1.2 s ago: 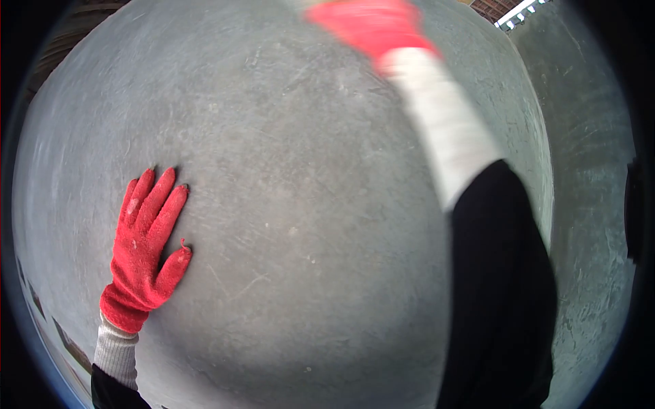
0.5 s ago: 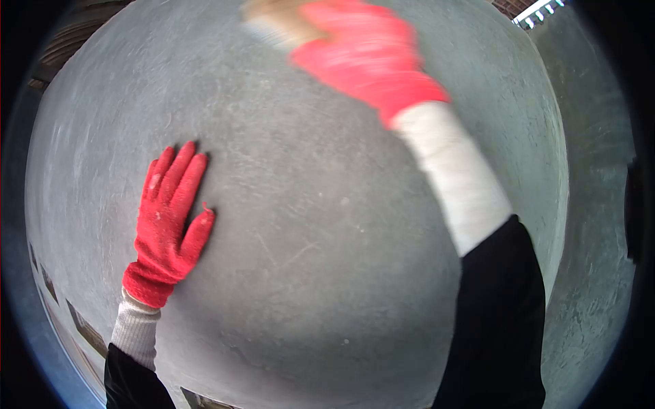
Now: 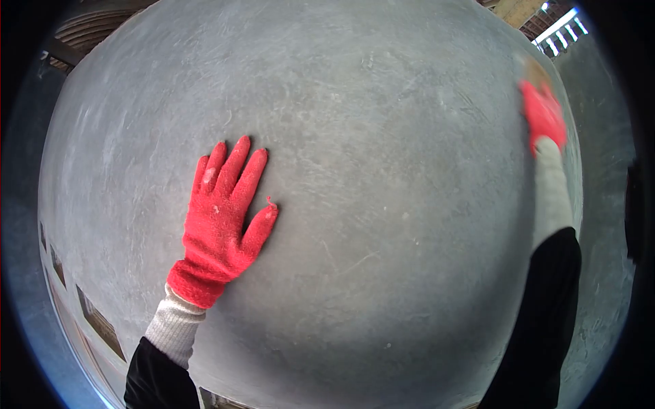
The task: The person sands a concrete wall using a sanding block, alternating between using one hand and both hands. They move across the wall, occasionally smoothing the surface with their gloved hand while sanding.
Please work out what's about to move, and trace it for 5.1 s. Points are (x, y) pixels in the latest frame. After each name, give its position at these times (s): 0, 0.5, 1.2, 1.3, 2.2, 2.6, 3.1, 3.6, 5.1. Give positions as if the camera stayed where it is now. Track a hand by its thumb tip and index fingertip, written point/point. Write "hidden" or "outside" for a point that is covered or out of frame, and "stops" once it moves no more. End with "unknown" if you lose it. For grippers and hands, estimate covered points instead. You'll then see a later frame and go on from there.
wooden sanding block: (536, 78) (534, 114) (482, 59) (436, 36) (226, 43) (297, 7) (407, 14) outside outside
left hand: (269, 203)/(260, 150) (259, 208)/(247, 163) (240, 203)/(222, 159) (240, 203)/(221, 158) (242, 210)/(218, 162) (235, 207)/(208, 158) (151, 193)/(143, 155) (112, 169)/(105, 143) (77, 198)/(74, 200)
right hand: (522, 83)/(543, 84) (508, 103)/(523, 104) (465, 55)/(493, 56) (439, 42)/(470, 40) (242, 68)/(267, 34) (297, 28)/(331, 4) (380, 13)/(424, 12) (228, 10)/outside (173, 11)/outside

